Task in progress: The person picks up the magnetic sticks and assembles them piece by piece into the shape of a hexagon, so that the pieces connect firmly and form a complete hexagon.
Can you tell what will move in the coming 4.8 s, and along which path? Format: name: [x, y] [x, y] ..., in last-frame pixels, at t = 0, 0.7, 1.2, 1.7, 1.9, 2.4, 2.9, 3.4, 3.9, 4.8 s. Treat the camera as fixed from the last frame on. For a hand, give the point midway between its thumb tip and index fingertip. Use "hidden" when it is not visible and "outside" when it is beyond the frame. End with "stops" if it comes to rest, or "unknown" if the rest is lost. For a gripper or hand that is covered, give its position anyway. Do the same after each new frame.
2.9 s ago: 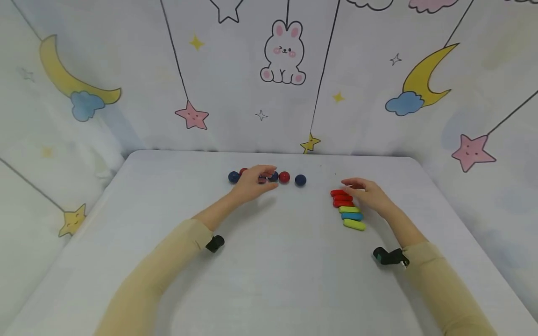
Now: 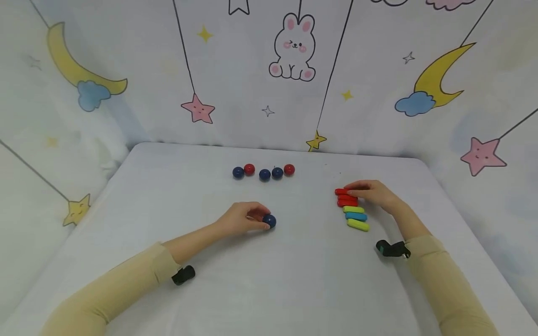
dark blue magnetic ball: [269, 221] [252, 229] stops
red magnetic ball: [289, 170] [289, 170] [289, 170] [289, 170] [289, 170] [289, 170] [289, 170] [289, 170] [288, 170] [285, 220]
red magnetic stick: [343, 191] [342, 190] [308, 201] [275, 223] [271, 225] stops
left hand: [271, 221] [254, 230] [255, 230] [255, 230] [255, 230] [257, 231] [265, 231] stops
right hand: [351, 191] [349, 189] [313, 200] [280, 222] [275, 223] [272, 225] [272, 225] [289, 192] [291, 170] [287, 222]

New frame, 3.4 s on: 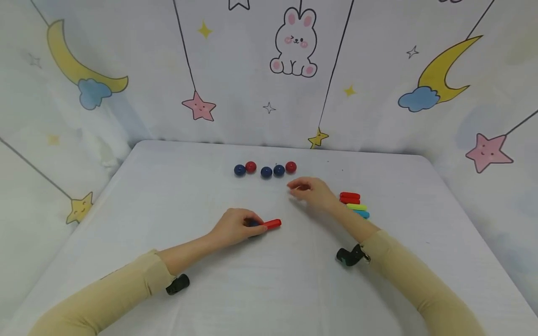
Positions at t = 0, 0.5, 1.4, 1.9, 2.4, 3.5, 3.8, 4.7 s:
dark blue magnetic ball: [254, 225] [252, 225] [254, 225] [254, 224] hidden hidden hidden [247, 237]
red magnetic ball: [291, 167] [290, 167] [286, 219] [286, 219] [287, 220] [285, 219] [285, 219] [277, 215]
red magnetic stick: [350, 195] [350, 195] [350, 195] [350, 195] [350, 195] [326, 196] [303, 214] [293, 216]
left hand: [266, 229] [265, 229] [266, 229] [271, 227] [280, 225] [279, 225] [279, 225] [290, 221]
right hand: [291, 190] [292, 167] [288, 220] [287, 220] [303, 209] [330, 197] [308, 213] [295, 217]

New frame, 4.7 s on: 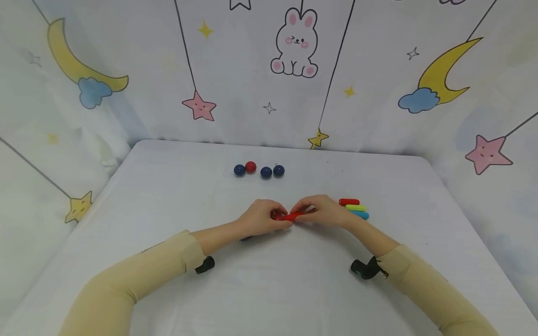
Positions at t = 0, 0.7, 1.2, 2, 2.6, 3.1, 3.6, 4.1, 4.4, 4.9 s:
dark blue magnetic ball: [246, 237] [243, 238] [242, 239] [241, 238] [239, 240] [239, 240] [239, 239] [235, 241] [228, 242] hidden
dark blue magnetic ball: [278, 171] [278, 171] [283, 177] [303, 210] [301, 210] [301, 210] [300, 210] [296, 210] [291, 211] [277, 209]
red magnetic stick: [293, 217] [290, 216] [290, 215] [288, 214] [288, 211] [287, 210] [287, 210] [282, 210] [278, 210] hidden
red magnetic stick: [349, 202] [349, 202] [349, 202] [349, 202] [349, 202] [349, 202] [339, 198] [311, 206] [307, 207] [291, 208]
right hand: [295, 217] [285, 173] [284, 177] [302, 211] [308, 207] [352, 197] [342, 198] [312, 207] [307, 208] [290, 207]

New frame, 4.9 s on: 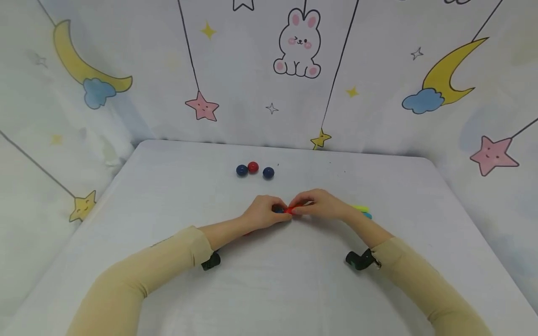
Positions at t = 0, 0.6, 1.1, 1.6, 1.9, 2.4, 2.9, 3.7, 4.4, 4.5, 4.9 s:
dark blue magnetic ball: [268, 173] [269, 173] [292, 189] [309, 207] [308, 207] [311, 209] [309, 209] [306, 209] [291, 209] [288, 209] [275, 208]
yellow-green magnetic stick: [361, 208] [361, 208] [361, 208] [361, 208] [361, 208] [361, 208] [359, 209] [326, 207] [306, 210] [303, 209] [291, 207]
left hand: [292, 215] [290, 215] [290, 216] [291, 216] [294, 214] [307, 212] unknown
right hand: [293, 208] [269, 173] [293, 190] [310, 208] [309, 208] [317, 206] [360, 204] [326, 207] [307, 210] [304, 210] [286, 188]

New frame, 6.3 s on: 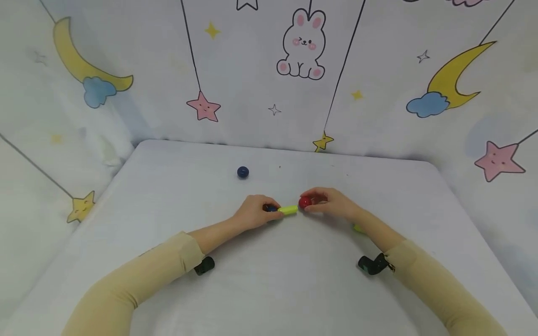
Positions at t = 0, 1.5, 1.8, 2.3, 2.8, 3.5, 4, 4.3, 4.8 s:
dark blue magnetic ball: hidden hidden hidden [166, 269] [178, 271] [202, 267] [216, 265] [219, 265] [222, 265]
red magnetic ball: hidden hidden hidden [204, 244] [212, 239] [217, 229] stops
dark blue magnetic ball: hidden hidden hidden [239, 225] [242, 217] [243, 206] stops
red magnetic stick: hidden hidden hidden [186, 257] [197, 253] [211, 246] [216, 243] stops
red magnetic stick: hidden hidden hidden [222, 234] [227, 228] [230, 218] stops
red magnetic stick: hidden hidden [257, 223] [255, 219] [258, 213] [259, 204] stops
left hand: [284, 214] [300, 211] [290, 206] [192, 247] [194, 264] [211, 255] [217, 253] stops

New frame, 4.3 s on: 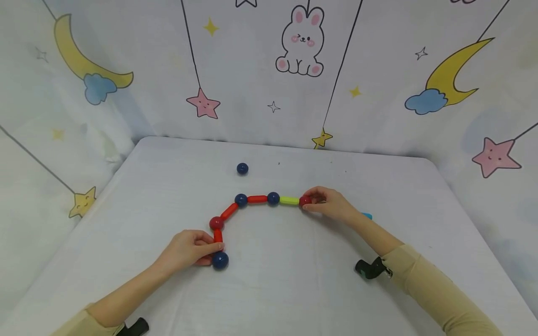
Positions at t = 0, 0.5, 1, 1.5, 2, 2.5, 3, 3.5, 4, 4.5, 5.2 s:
dark blue magnetic ball: [219, 260] [222, 260] [221, 261] [223, 261] [223, 261] [223, 261] [223, 261] [209, 264] [195, 265] stops
dark blue magnetic ball: [241, 201] [241, 201] [241, 201] [241, 201] [241, 201] [241, 201] [241, 201] [227, 201] [217, 203] stops
dark blue magnetic ball: [273, 198] [273, 198] [273, 198] [273, 198] hidden hidden hidden [259, 196] [248, 198] stops
red magnetic ball: [305, 202] [305, 201] [305, 201] [305, 202] [306, 201] [307, 200] [304, 201] [293, 200] [285, 202] stops
dark blue magnetic ball: [242, 169] [242, 169] [242, 169] [242, 169] [242, 169] [242, 169] [242, 169] [242, 169] [242, 169] [242, 169] [300, 189]
red magnetic stick: [229, 212] [229, 212] [229, 210] [229, 210] hidden hidden hidden [220, 208] [207, 211] stops
red magnetic stick: [257, 199] [257, 199] [257, 199] [257, 199] [257, 199] [257, 199] [257, 199] [244, 199] [233, 201] stops
light blue magnetic stick: [367, 216] [367, 216] [367, 216] [367, 216] [363, 214] [360, 212] [321, 201] [309, 202] [301, 207] [291, 206] [298, 207]
left hand: [219, 250] [220, 250] [219, 249] [284, 215] [306, 204] [308, 203] [305, 203] [305, 205] [296, 208] stops
right hand: [306, 202] [306, 202] [306, 202] [307, 203] [317, 201] [362, 213] [322, 203] [310, 204] [279, 169] [245, 168] [300, 190]

